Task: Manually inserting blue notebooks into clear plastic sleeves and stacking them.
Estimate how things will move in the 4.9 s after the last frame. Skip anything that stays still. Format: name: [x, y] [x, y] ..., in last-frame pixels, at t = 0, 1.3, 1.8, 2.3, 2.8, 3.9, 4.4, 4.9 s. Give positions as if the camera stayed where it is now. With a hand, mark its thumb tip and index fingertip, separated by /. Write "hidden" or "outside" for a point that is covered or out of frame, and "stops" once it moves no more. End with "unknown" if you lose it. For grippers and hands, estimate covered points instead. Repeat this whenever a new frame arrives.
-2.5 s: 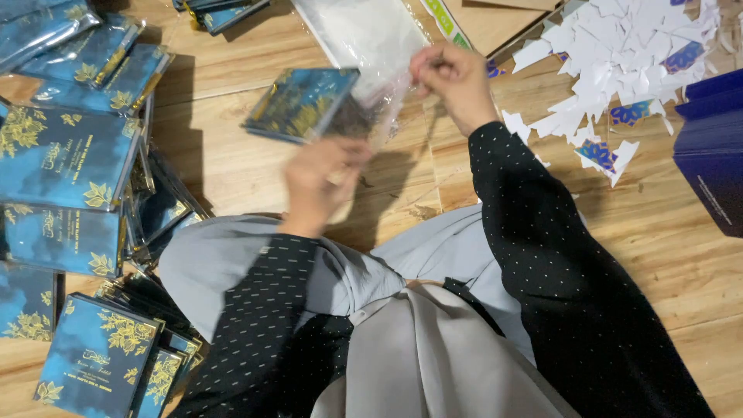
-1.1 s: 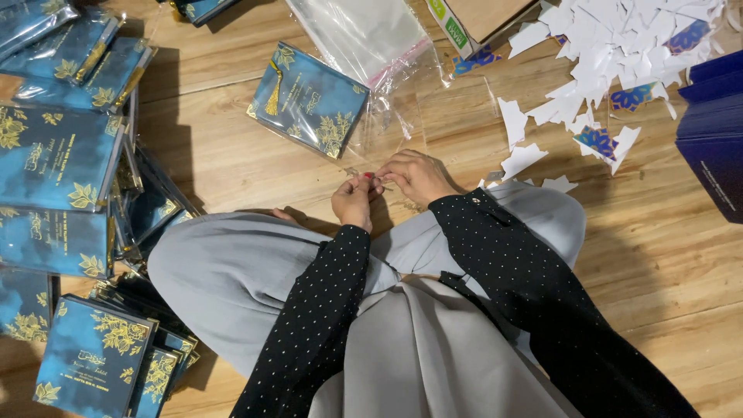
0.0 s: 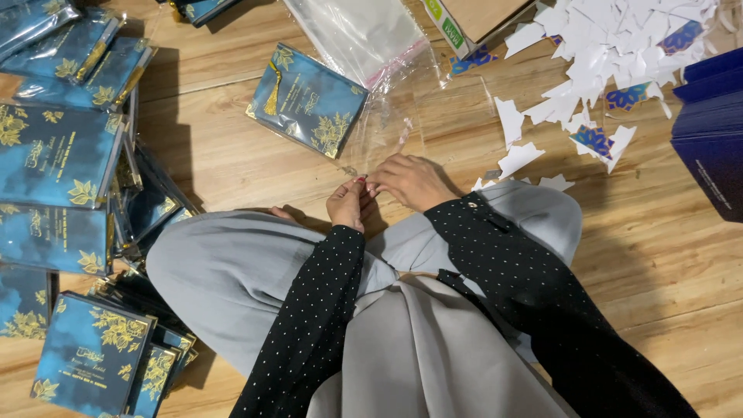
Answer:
blue notebook in clear plastic sleeve: [310, 101] [310, 102] [311, 105] [325, 134] [378, 180] [387, 204] [389, 217] [391, 218]
left hand: [361, 180]/[360, 180] [360, 182]/[358, 179] [361, 184]/[363, 185] [331, 192]/[332, 191] [332, 174]/[332, 176] [345, 172]/[342, 173] [336, 184]/[334, 196] [345, 214]/[347, 205]
right hand: [375, 189]/[376, 184] [393, 176]/[394, 177] [514, 116]/[509, 113] [396, 140]/[390, 118] [445, 161]/[436, 120] [428, 153]/[429, 160] [428, 173]/[431, 166] [426, 191]/[422, 176]

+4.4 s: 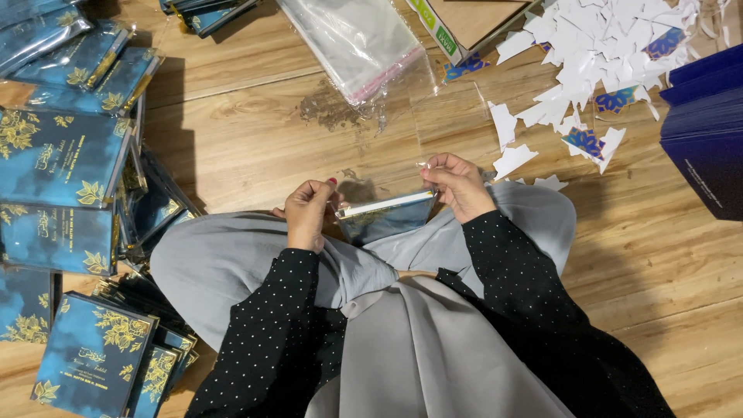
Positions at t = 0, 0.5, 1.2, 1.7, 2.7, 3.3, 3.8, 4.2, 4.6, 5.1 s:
blue notebook in clear plastic sleeve: [387, 216] [388, 217] [389, 216] [398, 151] [26, 161] stops
blue notebook with gold tassel: hidden hidden hidden outside outside outside outside [369, 150] [373, 129] [385, 195]
left hand: [334, 183]/[332, 195] [343, 213]/[345, 204] [342, 236]/[339, 232] [368, 173]/[371, 169] outside outside outside [347, 157]/[346, 158] [326, 151]/[340, 132] [356, 181]/[365, 161]
right hand: [423, 172]/[426, 165] [422, 189]/[418, 174] [415, 230]/[416, 227] [426, 177]/[397, 163] [413, 156]/[413, 137] [404, 150]/[398, 143] [426, 118]/[400, 128] [419, 146]/[408, 132] [418, 161]/[426, 134] [398, 196]/[406, 161]

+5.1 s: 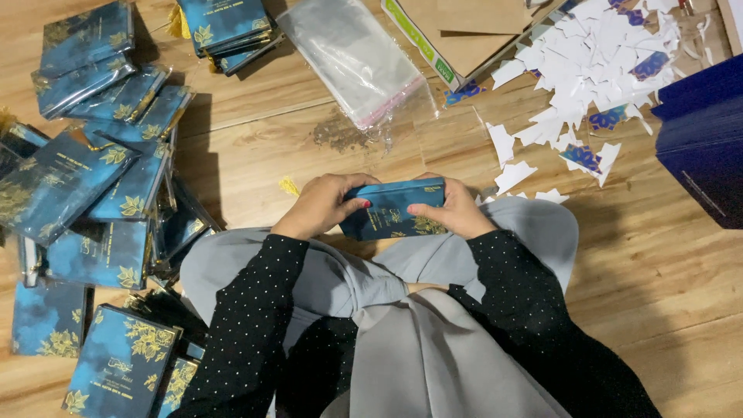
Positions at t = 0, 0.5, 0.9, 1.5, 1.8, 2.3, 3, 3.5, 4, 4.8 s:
blue notebook with gold tassel: [394, 209] [389, 197] [397, 192] [393, 188] [399, 197] [412, 186] [431, 182] [439, 179] stops
clear plastic sleeve: hidden hidden hidden hidden hidden [353, 65] [306, 38] [328, 109] [327, 140] [346, 145]
left hand: [367, 196]/[375, 179] [351, 169]/[347, 167] [364, 167]/[351, 166] [385, 171]/[376, 167] [401, 174]/[390, 172] [411, 132]/[409, 122] outside/[338, 1] [339, 139]/[346, 126] [372, 186]/[350, 164] [326, 154]/[331, 157]
right hand: [406, 211]/[412, 179] [412, 192]/[420, 183] [421, 189]/[429, 184] [395, 187]/[452, 154] [384, 188]/[418, 172] [406, 184]/[423, 172] [430, 169]/[462, 165] [436, 162]/[465, 164] stops

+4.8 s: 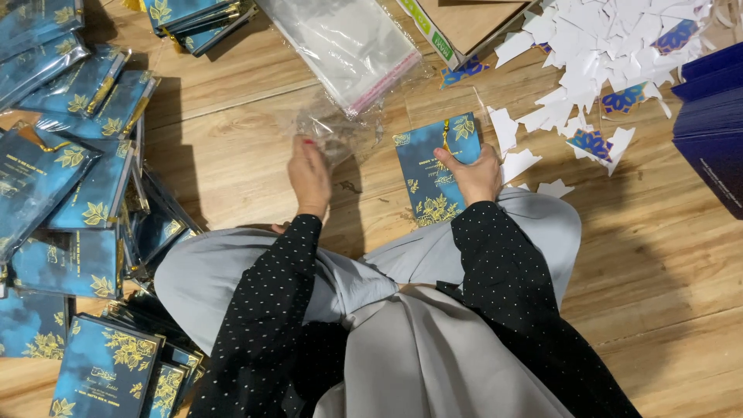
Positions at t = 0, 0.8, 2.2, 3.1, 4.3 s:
blue notebook with gold tassel: [438, 172] [438, 171] [405, 185] [373, 199] [384, 180]
clear plastic sleeve: [334, 130] [317, 127] [281, 124] [282, 118] [283, 127]
left hand: [311, 145]/[318, 147] [273, 115]/[266, 109] [336, 164]/[320, 153] [330, 161]/[330, 154] [326, 155]/[328, 153]
right hand: [437, 150]/[468, 155] [436, 152]/[467, 157] [397, 171]/[424, 168] [357, 201]/[352, 149] [376, 159]/[407, 142]

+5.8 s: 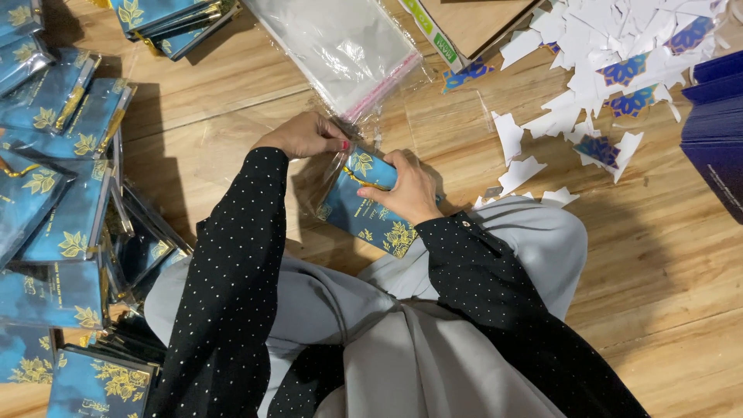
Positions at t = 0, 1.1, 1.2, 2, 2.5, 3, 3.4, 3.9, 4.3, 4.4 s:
clear plastic sleeve: [273, 174] [262, 145] [263, 146] [262, 156] [247, 180] [244, 184] [252, 180] [249, 193] [256, 184] [256, 184]
left hand: [348, 149]/[351, 149] [359, 145]/[364, 139] [357, 142]/[361, 138] [362, 150]/[375, 134] [356, 162]/[364, 150] [323, 166]/[324, 148] [320, 162]/[318, 155] [328, 169]/[331, 163] [338, 154]/[343, 157] [338, 154]/[343, 158]

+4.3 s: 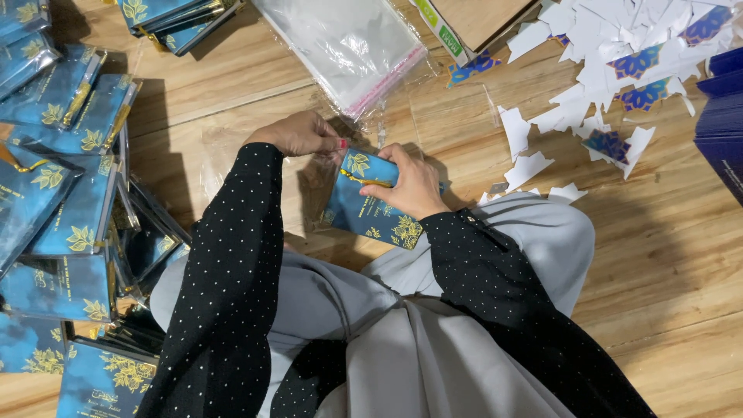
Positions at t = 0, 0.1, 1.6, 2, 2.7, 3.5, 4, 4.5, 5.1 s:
blue notebook with gold tassel: [374, 199] [374, 198] [389, 204] [387, 194] [391, 193] [393, 198] [401, 208] stops
clear plastic sleeve: [261, 180] [262, 179] [292, 118] [298, 125] [313, 127] [368, 131] [384, 140] stops
left hand: [343, 150]/[348, 152] [343, 149]/[348, 153] [386, 145]/[389, 140] [362, 169]/[351, 151] [368, 147]/[365, 150] [353, 174]/[350, 186] [363, 185]/[359, 182] [361, 187]/[361, 186] [357, 197]/[360, 190]
right hand: [361, 191]/[381, 159] [361, 192]/[380, 159] [379, 174]/[381, 144] [383, 168]/[386, 145] [385, 167]/[394, 138] [406, 177]/[411, 159] [437, 170]/[438, 157] [439, 183]/[438, 181] [428, 200]/[442, 176]

